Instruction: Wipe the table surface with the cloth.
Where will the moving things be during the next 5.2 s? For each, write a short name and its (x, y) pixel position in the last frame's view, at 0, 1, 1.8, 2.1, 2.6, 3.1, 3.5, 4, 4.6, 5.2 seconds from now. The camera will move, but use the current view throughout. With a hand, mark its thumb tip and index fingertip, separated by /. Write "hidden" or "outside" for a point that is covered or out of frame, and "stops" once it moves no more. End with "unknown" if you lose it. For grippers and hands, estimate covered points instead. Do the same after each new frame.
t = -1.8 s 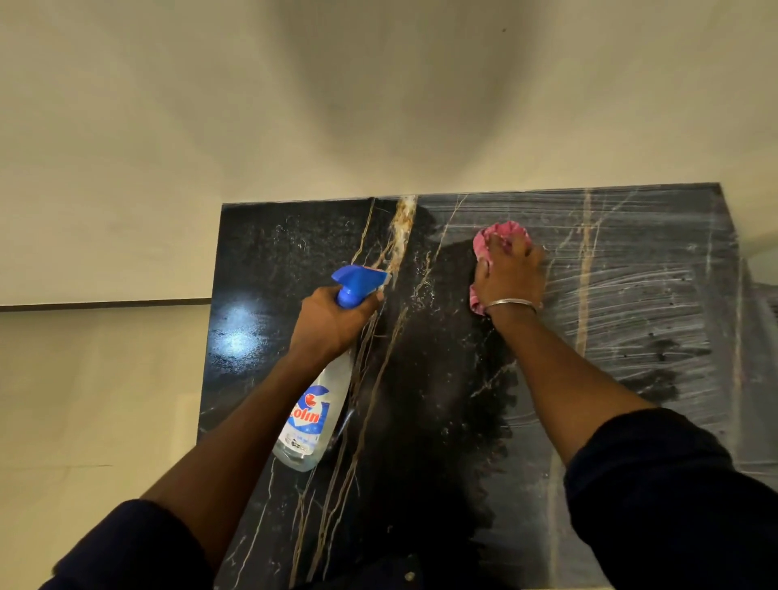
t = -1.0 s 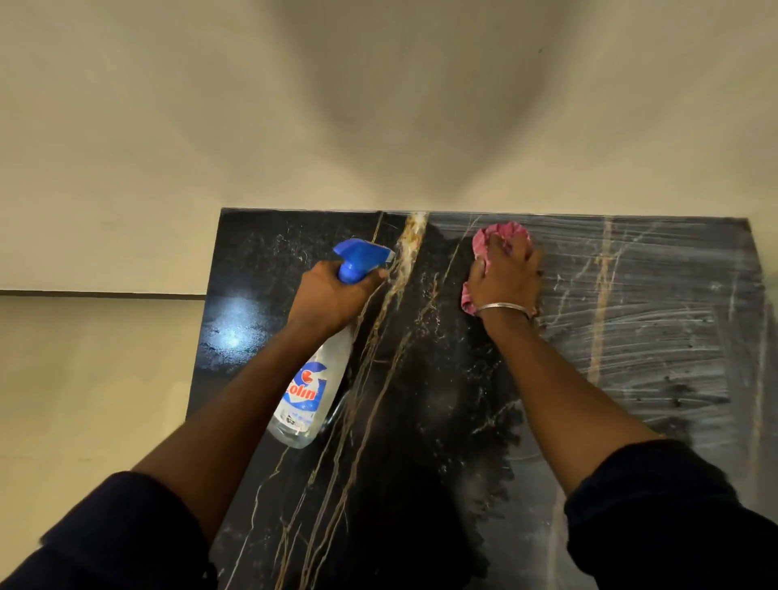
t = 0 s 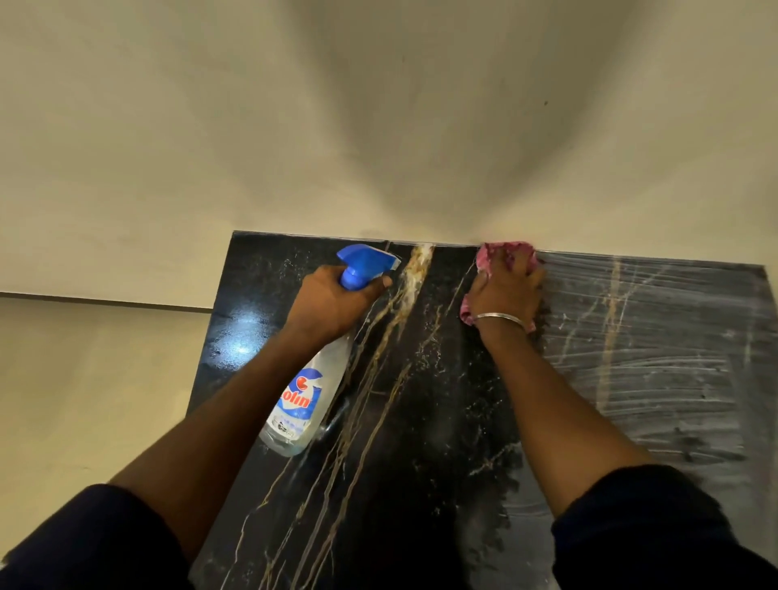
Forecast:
clear spray bottle with blue nozzle: (320, 362) (351, 409) (351, 490) (354, 514) (415, 510) (467, 437) (484, 417) (469, 402) (471, 413) (475, 445)
pink checked cloth: (498, 273) (511, 277) (512, 392) (528, 403) (564, 388) (510, 341) (636, 309) (532, 280) (562, 285) (629, 326)
left hand: (382, 277)/(364, 280) (410, 308)/(391, 315) (438, 425)/(408, 415) (453, 438)/(423, 423) (505, 422)/(469, 413) (526, 344)/(498, 328) (538, 329)/(513, 324) (518, 314)/(492, 314) (525, 322)/(497, 313) (534, 350)/(505, 348)
right hand: (482, 277)/(498, 253) (494, 291)/(500, 253) (520, 381)/(489, 357) (538, 393)/(496, 368) (575, 364)/(559, 355) (479, 359)/(486, 321) (612, 313)/(629, 286) (515, 298)/(516, 260) (536, 297)/(547, 263) (604, 334)/(615, 299)

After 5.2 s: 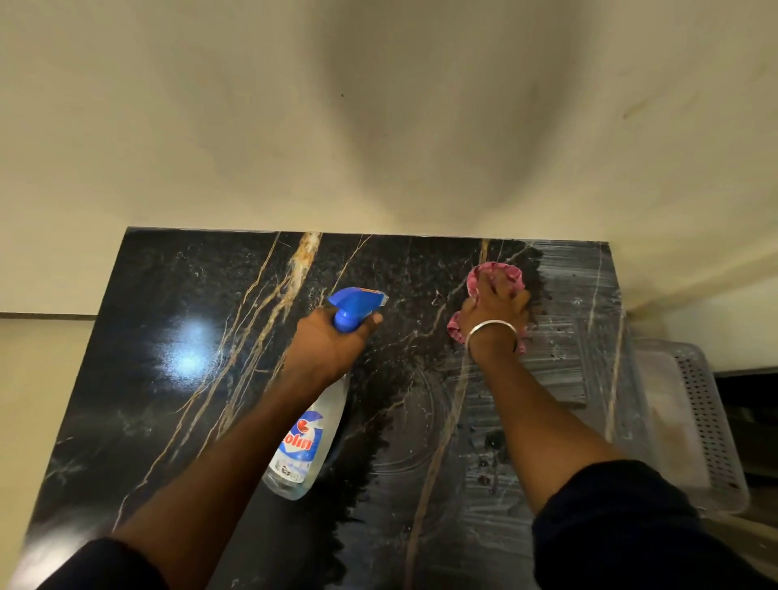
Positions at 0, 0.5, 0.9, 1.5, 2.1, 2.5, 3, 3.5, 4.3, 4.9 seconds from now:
clear spray bottle with blue nozzle: (321, 403) (325, 433) (316, 459) (295, 475) (277, 485) (258, 509) (234, 549) (249, 559) (247, 586) outside
pink checked cloth: (490, 298) (435, 337) (483, 346) (490, 376) (454, 397) (389, 413) (467, 438) (384, 453) (394, 480) (364, 492)
left hand: (373, 315)/(356, 317) (379, 340)/(358, 339) (374, 368)/(348, 363) (359, 385)/(334, 378) (349, 398)/(328, 386) (333, 420)/(314, 411) (311, 453)/(294, 435) (330, 471)/(313, 452) (333, 500)/(314, 471) (337, 516)/(315, 498)
right hand: (469, 307)/(480, 276) (419, 354)/(416, 318) (461, 355)/(472, 322) (467, 388)/(476, 353) (436, 414)/(443, 373) (356, 430)/(373, 381) (443, 447)/(461, 407) (372, 480)/(369, 438) (380, 503)/(378, 460) (334, 507)/(347, 468)

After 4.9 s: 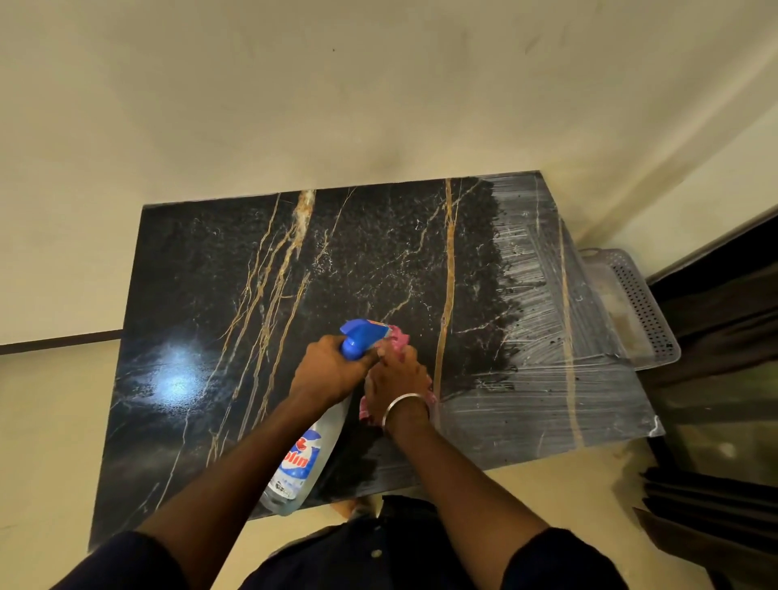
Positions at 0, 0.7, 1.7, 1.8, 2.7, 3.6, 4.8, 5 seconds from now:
clear spray bottle with blue nozzle: (322, 425) (311, 431) (312, 444) (311, 447) (321, 460) (330, 416) (411, 391) (418, 395)
pink checked cloth: (391, 365) (425, 368) (387, 396) (417, 392) (472, 411) (468, 398) (490, 387) (538, 387)
left hand: (379, 351)/(360, 348) (366, 354)/(346, 348) (368, 362)/(348, 361) (365, 365)/(345, 364) (370, 373)/(350, 367) (388, 340)/(369, 339) (474, 335)/(452, 334) (481, 336)/(459, 335)
right hand: (370, 378)/(374, 352) (407, 385)/(412, 351) (374, 421)/(373, 379) (407, 418)/(407, 378) (458, 429)/(461, 393) (456, 414)/(453, 384) (485, 408)/(474, 376) (531, 401)/(523, 371)

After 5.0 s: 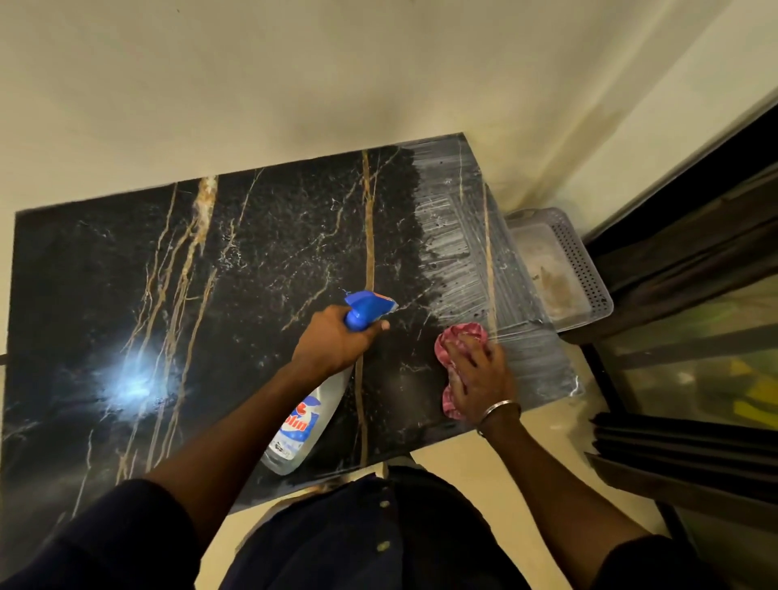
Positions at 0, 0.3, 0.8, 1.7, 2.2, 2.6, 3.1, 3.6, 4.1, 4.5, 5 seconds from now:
clear spray bottle with blue nozzle: (322, 391) (340, 392) (343, 380) (355, 359) (349, 349) (345, 340) (333, 329) (335, 326) (341, 329) (341, 322) (343, 316)
pink checked cloth: (462, 361) (419, 399) (485, 378) (422, 341) (487, 309) (397, 318) (462, 284) (450, 281) (400, 283) (454, 261) (458, 252)
left hand: (383, 323)/(366, 322) (404, 325)/(383, 328) (404, 313)/(386, 312) (410, 290)/(388, 297) (401, 280)/(384, 282) (393, 272)/(375, 269) (381, 258)/(360, 261) (382, 255)/(362, 257) (389, 255)/(367, 259) (385, 251)/(365, 257) (386, 244)/(365, 249)
right hand: (454, 376)/(449, 346) (415, 428)/(405, 391) (471, 394)/(470, 363) (410, 374)/(413, 329) (475, 319)/(473, 297) (384, 346)/(379, 306) (444, 291)/(449, 270) (440, 289)/(438, 269) (389, 299)/(383, 275) (439, 268)/(442, 246) (445, 254)/(446, 237)

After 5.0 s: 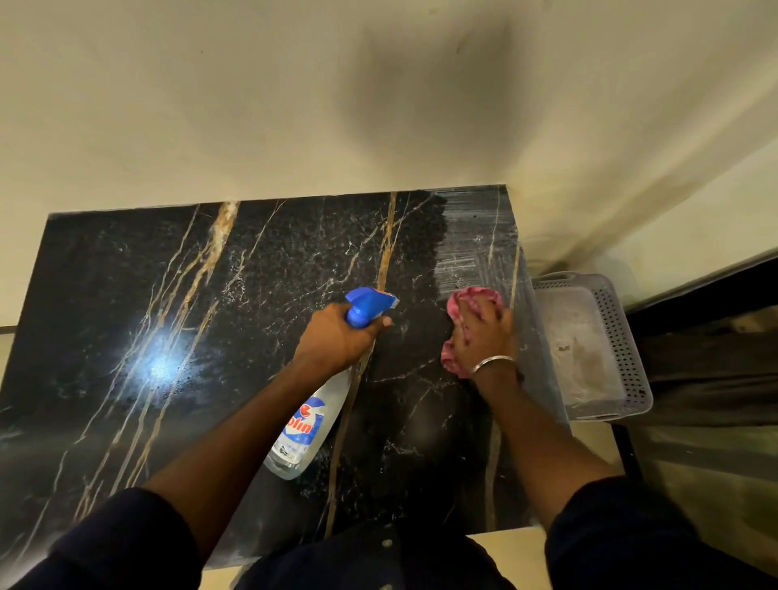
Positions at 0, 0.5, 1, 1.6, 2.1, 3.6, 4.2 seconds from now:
clear spray bottle with blue nozzle: (325, 391) (322, 384) (325, 377) (321, 372) (319, 365) (334, 320) (331, 305)
pink checked cloth: (473, 324) (413, 317) (450, 302) (469, 289) (460, 284) (482, 240) (451, 217)
left hand: (385, 318)/(365, 315) (383, 311)/(363, 304) (383, 305)/(364, 301) (374, 297)/(357, 293) (371, 292)/(355, 282) (382, 254)/(369, 253) (375, 239)/(366, 242)
right hand: (457, 325)/(464, 303) (397, 324)/(401, 297) (432, 306)/(440, 283) (456, 292)/(463, 270) (447, 286)/(450, 263) (468, 244)/(478, 229) (437, 223)/(441, 205)

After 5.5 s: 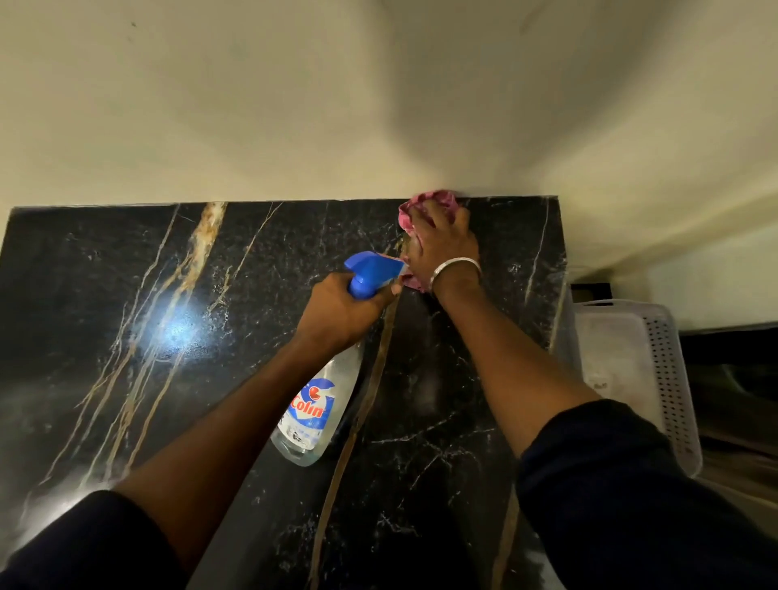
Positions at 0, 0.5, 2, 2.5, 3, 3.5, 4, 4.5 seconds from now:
clear spray bottle with blue nozzle: (332, 369) (328, 377) (337, 449) (324, 458) (325, 466) (331, 470) (326, 496) (344, 518)
pink checked cloth: (428, 231) (550, 255) (516, 336) (572, 350) (472, 378) (523, 380) (572, 405) (461, 430)
left hand: (388, 285)/(372, 277) (390, 288)/(376, 284) (414, 356)/(390, 341) (405, 365)/(382, 358) (411, 376)/(386, 361) (418, 386)/(392, 368) (411, 408)/(388, 393) (434, 432)/(409, 416)
right hand: (414, 242)/(417, 208) (515, 276)/(545, 232) (480, 358)/(495, 311) (554, 362)/(561, 328) (458, 400)/(456, 358) (498, 392)/(505, 357) (558, 423)/(560, 384) (433, 464)/(440, 411)

